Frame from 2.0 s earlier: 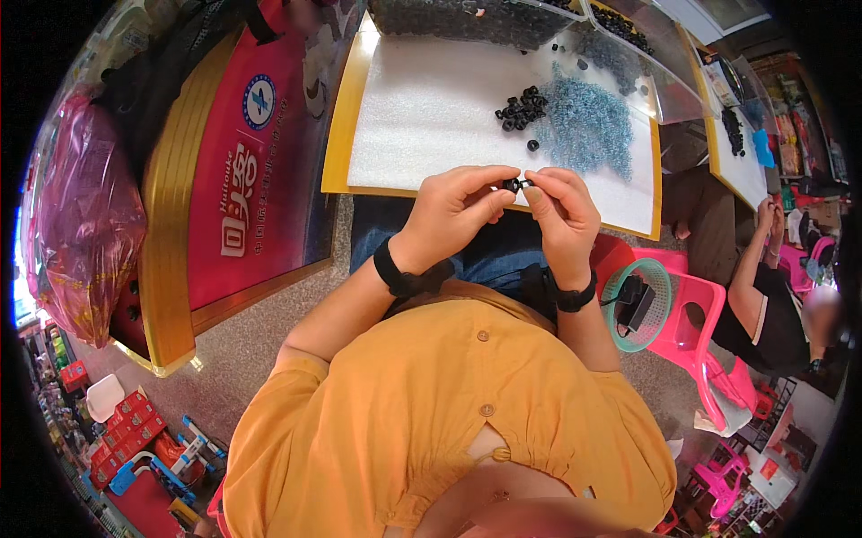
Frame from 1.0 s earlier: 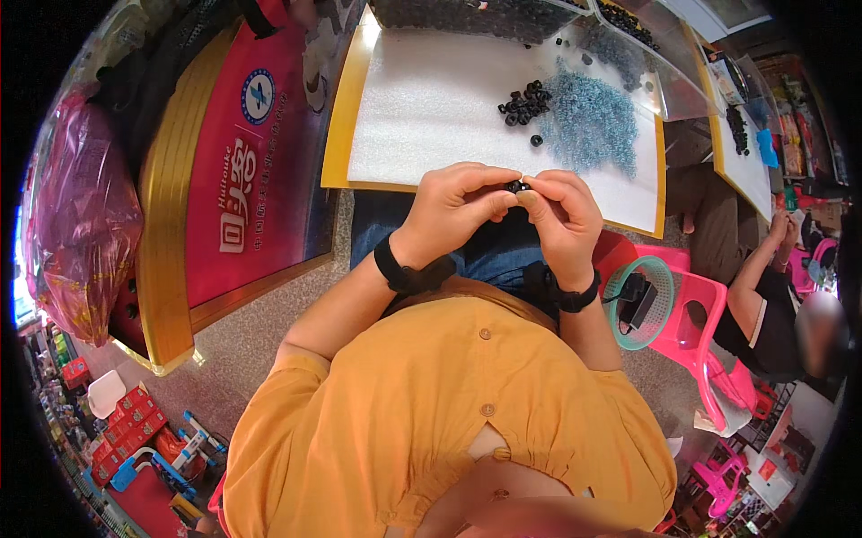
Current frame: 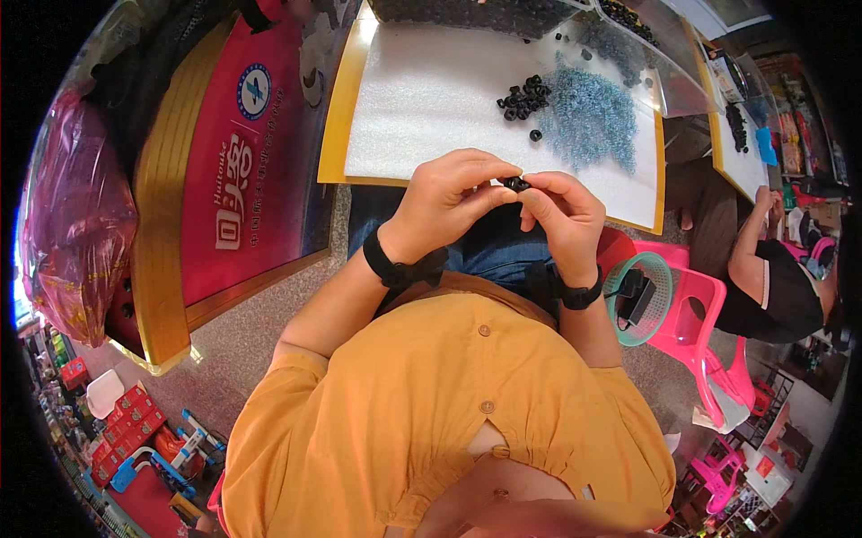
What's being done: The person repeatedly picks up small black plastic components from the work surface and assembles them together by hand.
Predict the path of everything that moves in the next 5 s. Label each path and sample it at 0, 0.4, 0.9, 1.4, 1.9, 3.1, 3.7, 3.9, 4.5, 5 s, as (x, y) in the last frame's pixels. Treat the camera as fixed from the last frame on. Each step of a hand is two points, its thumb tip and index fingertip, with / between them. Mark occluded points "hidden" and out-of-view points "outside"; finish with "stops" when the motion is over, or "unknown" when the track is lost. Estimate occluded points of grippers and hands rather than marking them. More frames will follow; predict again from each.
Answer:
black plastic cap: (512, 183) (514, 185) (518, 191) (515, 196) (507, 192) (511, 202) (508, 179) hidden hidden hidden
left hand: (508, 193)/(515, 170) (509, 195)/(516, 172) (512, 199)/(522, 177) (510, 206)/(524, 183) (505, 202)/(521, 178) (511, 209)/(522, 190) (501, 188)/(514, 164) (477, 152)/(491, 125) (484, 152)/(493, 137) (480, 147)/(492, 150)
right hand: (528, 194)/(526, 178) (529, 194)/(527, 179) (535, 191)/(527, 178) (532, 191)/(505, 188) (533, 183)/(497, 183) (540, 191)/(506, 199) (536, 171)/(516, 185) (621, 66)/(621, 53) (535, 78)/(531, 75) (499, 142)/(487, 129)

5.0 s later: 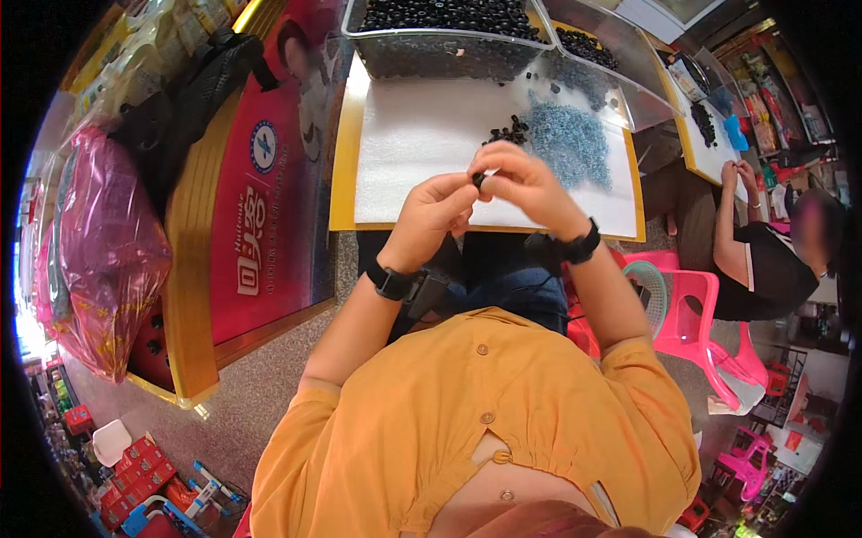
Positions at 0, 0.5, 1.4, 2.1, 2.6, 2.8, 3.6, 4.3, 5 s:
black plastic cap: (478, 179) (480, 200) (478, 191) (481, 196) (497, 218) (489, 203) (479, 183) (498, 201) (502, 214)
small black plastic insert: hidden hidden hidden hidden hidden hidden (500, 183) (509, 214) (512, 213)
tiny translucent blue piece: hidden hidden (552, 175) (488, 193) hidden hidden hidden hidden hidden
left hand: (470, 187)/(481, 189) (477, 196)/(485, 187) (481, 199)/(484, 188) (487, 204)/(488, 186) (501, 227)/(506, 203) (493, 217)/(494, 196) (481, 195)/(481, 178) (498, 210)/(504, 194) (501, 224)/(507, 201)
right hand: (486, 181)/(475, 171) (520, 194)/(514, 182) (536, 174)/(536, 168) (497, 198)/(497, 192) (509, 208)/(502, 209) (507, 189)/(503, 191) (505, 187)/(500, 178) (509, 222)/(510, 205) (514, 221)/(514, 208)

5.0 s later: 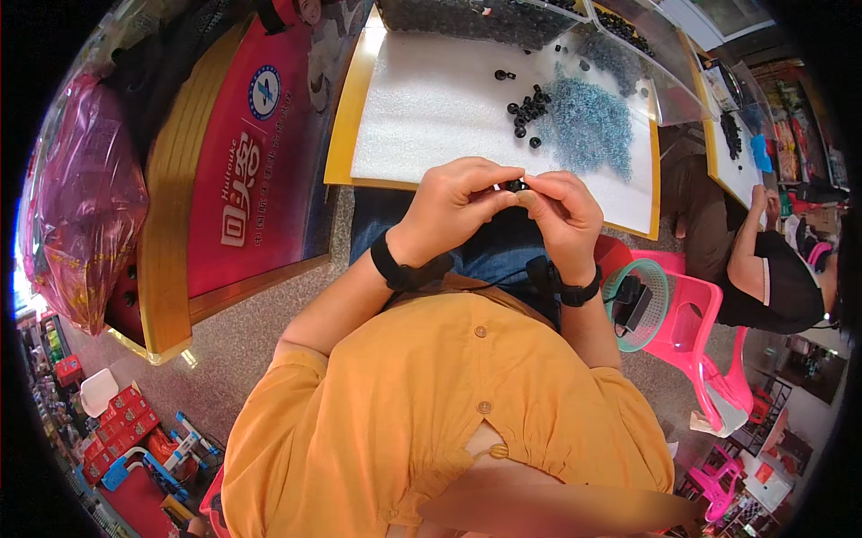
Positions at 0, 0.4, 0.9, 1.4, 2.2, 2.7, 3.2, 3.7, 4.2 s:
black plastic cap: (513, 186) (516, 191) (519, 201) (513, 186) (520, 203) (512, 200) (514, 189) hidden hidden
small black plastic insert: (524, 186) (527, 191) (528, 204) (523, 188) (528, 206) hidden hidden hidden hidden
left hand: (511, 196)/(520, 172) (511, 201)/(519, 179) (513, 211)/(528, 186) (508, 194)/(518, 172) (514, 215)/(527, 188) (508, 212)/(524, 187) (512, 201)/(524, 178) (491, 159)/(496, 141) (479, 148)/(484, 138)
right hand: (525, 195)/(527, 181) (531, 197)/(528, 184) (534, 199)/(511, 190) (528, 196)/(526, 182) (534, 202)/(514, 195) (532, 199)/(501, 192) (532, 183)/(502, 179) (636, 37)/(650, 19) (503, 80)/(496, 71)

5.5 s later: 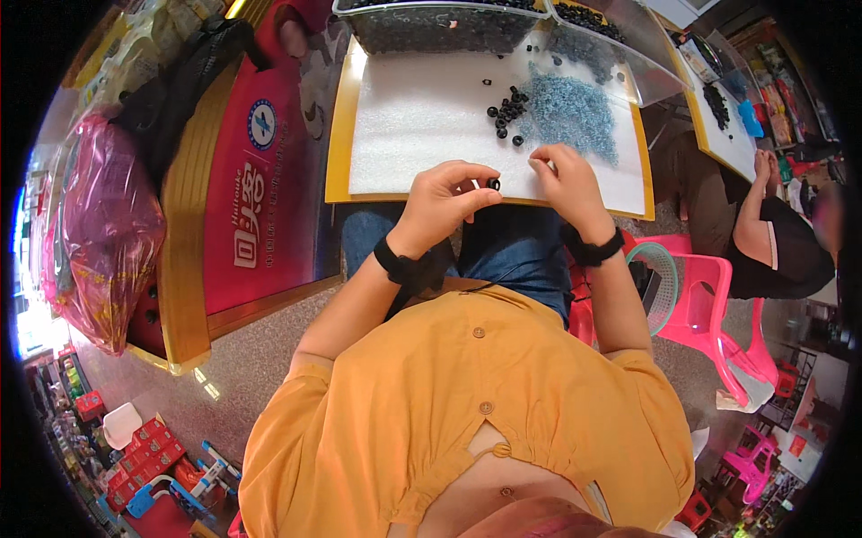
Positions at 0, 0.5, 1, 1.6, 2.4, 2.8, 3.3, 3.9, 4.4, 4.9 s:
black plastic cap: (493, 184) (493, 195) (491, 195) (474, 167) (482, 165) (494, 171) (494, 171) (496, 174) (498, 186) (502, 193)
small black plastic insert: (486, 82) (486, 82) (486, 82) (502, 110) (529, 163) (506, 180) (507, 184) (511, 183) (510, 187) (511, 194)
tiny translucent blue piece: (533, 160) (499, 195) hidden hidden hidden hidden hidden hidden hidden hidden
left hand: (496, 198)/(496, 179) (501, 211)/(498, 189) (494, 208)/(496, 187) (481, 178)/(477, 163) (484, 175)/(486, 162) (492, 178)/(499, 169) (495, 179)/(504, 169) (495, 183)/(503, 171) (502, 202)/(502, 184) (504, 207)/(506, 183)
right hand: (535, 164)/(535, 157) (507, 197)/(508, 194) (507, 190)/(503, 187) (495, 82)/(493, 81) (538, 160)/(526, 151) (513, 184)/(510, 174) (519, 189)/(515, 177) (515, 193)/(512, 178) (513, 198)/(514, 182) (521, 191)/(509, 188)

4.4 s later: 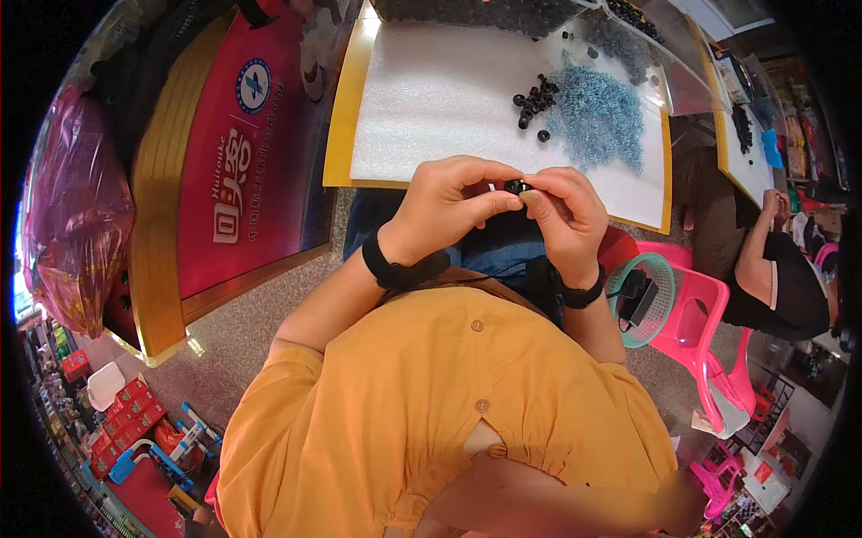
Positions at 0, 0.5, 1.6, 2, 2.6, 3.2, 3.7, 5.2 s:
black plastic cap: (513, 186) (517, 195) (513, 191) (517, 211) (516, 205) (516, 198) (513, 178) (513, 194)
left hand: (513, 200)/(516, 179) (514, 206)/(521, 181) (512, 201)/(516, 177) (513, 218)/(522, 194) (510, 210)/(519, 188) (511, 211)/(526, 183) (512, 192)/(520, 168) (507, 198)/(527, 177)
right hand: (525, 197)/(530, 180) (536, 191)/(523, 185) (528, 195)/(524, 182) (528, 202)/(509, 202) (517, 196)/(499, 195) (538, 185)/(500, 191) (534, 176)/(524, 173) (532, 185)/(498, 181)

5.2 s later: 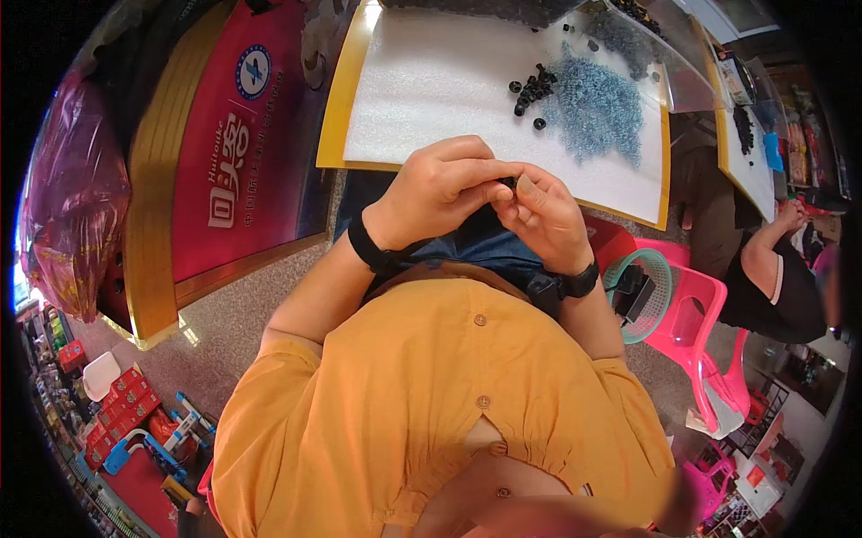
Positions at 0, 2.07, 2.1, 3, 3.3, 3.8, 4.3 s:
black plastic cap: hidden (509, 87) (500, 93) (493, 169) stops
tiny translucent blue piece: hidden hidden hidden (553, 129) (519, 161) (500, 167) hidden
left hand: (503, 185)/(523, 163) (471, 141)/(479, 134) (471, 140)/(479, 135) (495, 181)/(496, 164) stops
right hand: (528, 173)/(494, 168) (515, 95)/(513, 86) (510, 102)/(507, 91) (563, 136)/(558, 128) (530, 162)/(525, 152) (509, 170)/(507, 162) (504, 171)/(505, 165)

